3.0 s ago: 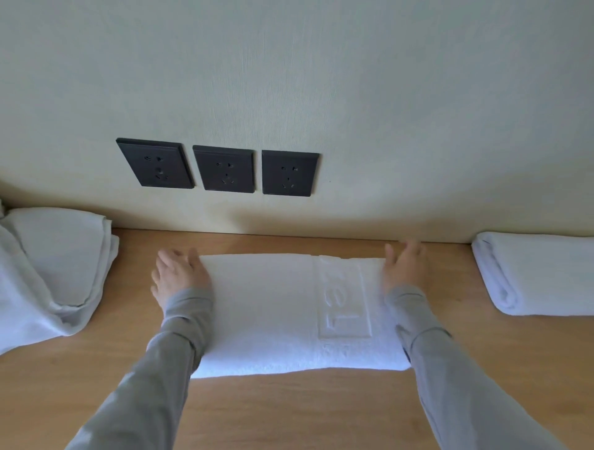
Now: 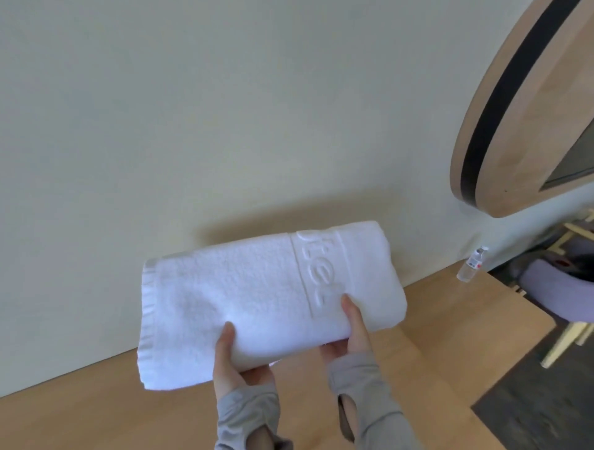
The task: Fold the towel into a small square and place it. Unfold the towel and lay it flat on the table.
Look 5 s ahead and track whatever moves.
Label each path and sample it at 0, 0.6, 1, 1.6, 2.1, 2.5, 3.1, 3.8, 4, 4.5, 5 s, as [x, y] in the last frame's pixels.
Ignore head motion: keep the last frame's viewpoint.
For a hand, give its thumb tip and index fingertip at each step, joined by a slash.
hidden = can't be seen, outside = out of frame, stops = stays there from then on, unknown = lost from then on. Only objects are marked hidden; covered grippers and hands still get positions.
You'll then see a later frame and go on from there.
white towel with embossed lettering: [271, 302] [306, 295] [308, 297] [312, 291] [308, 294] [310, 288] stops
left hand: [231, 324]/[230, 318] [291, 300]/[289, 310] [280, 311]/[271, 330] [259, 286]/[245, 301] [250, 293]/[226, 304] [313, 284]/[299, 260] [283, 292]/[271, 267] outside unknown
right hand: [337, 298]/[332, 287] [349, 281]/[344, 284] [356, 274]/[352, 294] [371, 256]/[373, 266] [370, 263]/[378, 265] [340, 270]/[337, 251] [355, 265]/[353, 248] [125, 314]/[121, 280] outside unknown

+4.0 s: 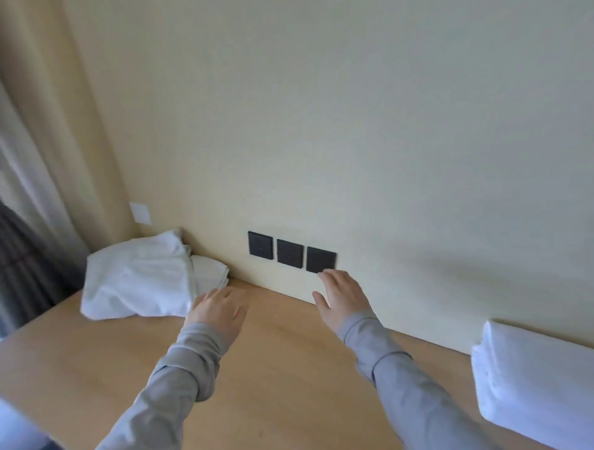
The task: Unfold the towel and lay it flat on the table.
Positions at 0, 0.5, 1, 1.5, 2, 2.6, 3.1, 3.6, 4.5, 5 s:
plain white towel: [141, 278] [141, 278] [141, 278] [145, 281] [136, 273] [159, 238] [288, 307] [301, 363] [290, 371] [289, 397]
left hand: [247, 299]/[246, 287] [7, 326]/[17, 314] [55, 296]/[57, 290] [92, 295]/[85, 298] [99, 264]/[95, 277] [107, 182]/[109, 187] [223, 256]/[216, 254] [213, 347]/[218, 366] [202, 331]/[197, 320] [178, 348]/[180, 357]
right hand: [317, 288]/[319, 273] [151, 299]/[159, 283] [170, 285]/[185, 277] [167, 284]/[191, 282] [162, 262]/[174, 272] [194, 205]/[210, 222] [331, 231]/[352, 237] [309, 384]/[323, 367] [398, 426]/[423, 411] [283, 377]/[299, 356]

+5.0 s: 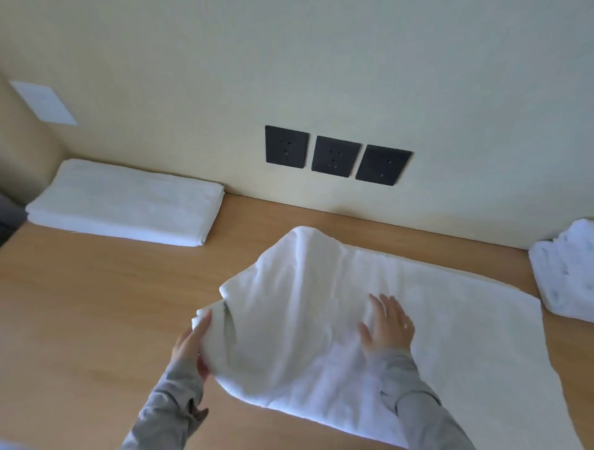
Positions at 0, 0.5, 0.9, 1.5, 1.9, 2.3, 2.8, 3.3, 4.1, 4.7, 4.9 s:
plain white towel: [371, 339] [339, 325] [323, 315] [293, 297] [323, 302] [332, 302] [339, 318] [334, 309] [284, 276] [299, 280] [303, 267]
left hand: [216, 313]/[217, 319] [176, 361]/[170, 358] [181, 282]/[189, 302] [244, 283]/[241, 280] [241, 276]/[243, 284] [275, 277]/[273, 266] [274, 266]/[265, 267] [280, 261]/[280, 260] [250, 227]/[261, 222] [265, 230]/[276, 241] [274, 234]/[266, 238]
right hand: [362, 319]/[372, 291] [276, 266]/[287, 242] [259, 256]/[265, 241] [272, 277]/[271, 272] [290, 297]/[283, 285] [350, 307]/[347, 306] [311, 280]/[320, 288] [304, 265]/[308, 265] [254, 226]/[258, 217] [279, 245]/[285, 246] [287, 260]/[294, 263]

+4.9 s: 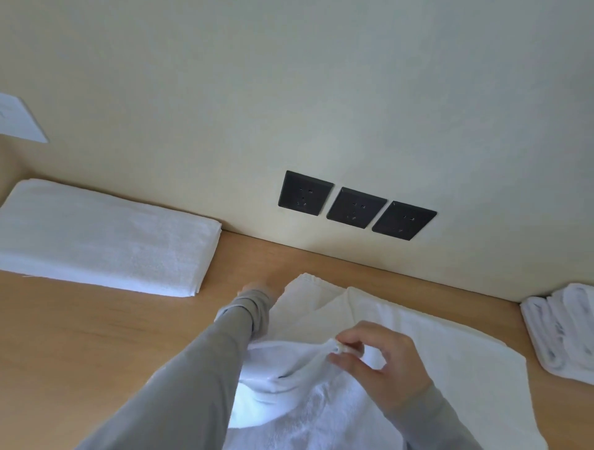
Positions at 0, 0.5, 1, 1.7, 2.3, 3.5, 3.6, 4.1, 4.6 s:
plain white towel: [371, 385] [359, 387] [357, 392] [341, 399] [339, 407] [354, 377] [360, 375] [397, 358] [573, 226]
left hand: [281, 286]/[269, 288] [295, 311]/[283, 315] [293, 305]/[279, 312] [277, 305]/[289, 306] [283, 313]/[288, 308] [244, 337]/[255, 312] [246, 335]/[259, 320] [244, 285]/[230, 280] [490, 13]/[324, 11]
right hand: [329, 352]/[338, 357] [331, 331]/[338, 335] [332, 336]/[339, 341] [291, 306]/[295, 302] [304, 303]/[316, 312] [443, 242]/[439, 245] [455, 242]/[455, 246] [539, 237]/[532, 254] outside

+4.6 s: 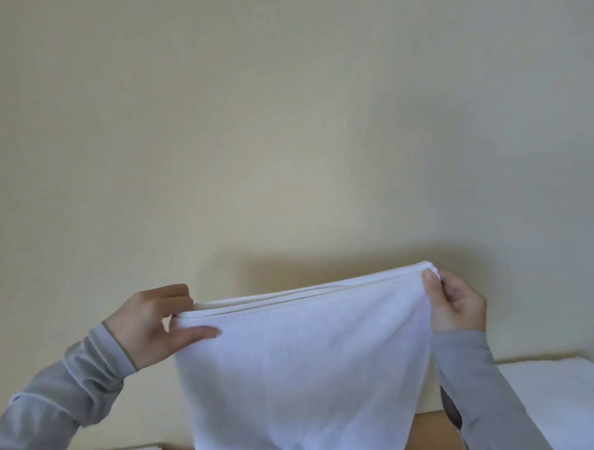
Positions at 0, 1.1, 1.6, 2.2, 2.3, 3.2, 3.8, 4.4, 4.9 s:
plain white towel: [306, 376] [421, 220] [449, 212] [500, 171] [488, 183] [459, 188] [531, 220] [513, 377] outside
left hand: [217, 329]/[173, 328] outside outside/[244, 12] outside outside outside outside [444, 289]/[405, 320] outside
right hand: [425, 273]/[425, 292] outside outside outside outside outside outside [538, 159]/[545, 169] [278, 376]/[279, 380]

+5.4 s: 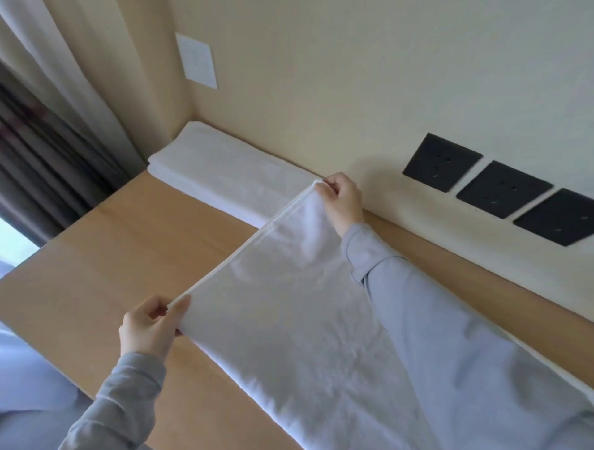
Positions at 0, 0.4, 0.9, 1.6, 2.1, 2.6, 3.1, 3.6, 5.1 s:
plain white towel: [343, 357] [347, 353] [379, 356] [449, 402] [474, 415] stops
left hand: [188, 300]/[182, 316] [198, 309]/[183, 293] [303, 314]/[303, 281] [375, 354]/[365, 317] [332, 351]/[321, 316] [322, 358]/[308, 320] [303, 359]/[286, 319] [371, 365]/[358, 325] outside/[514, 402]
right hand: [318, 184]/[320, 188] [283, 209]/[286, 188] [364, 358]/[378, 337] [446, 396]/[458, 368] [327, 319]/[319, 289] [309, 311]/[303, 283] [320, 392]/[315, 346] [416, 351]/[424, 322] outside

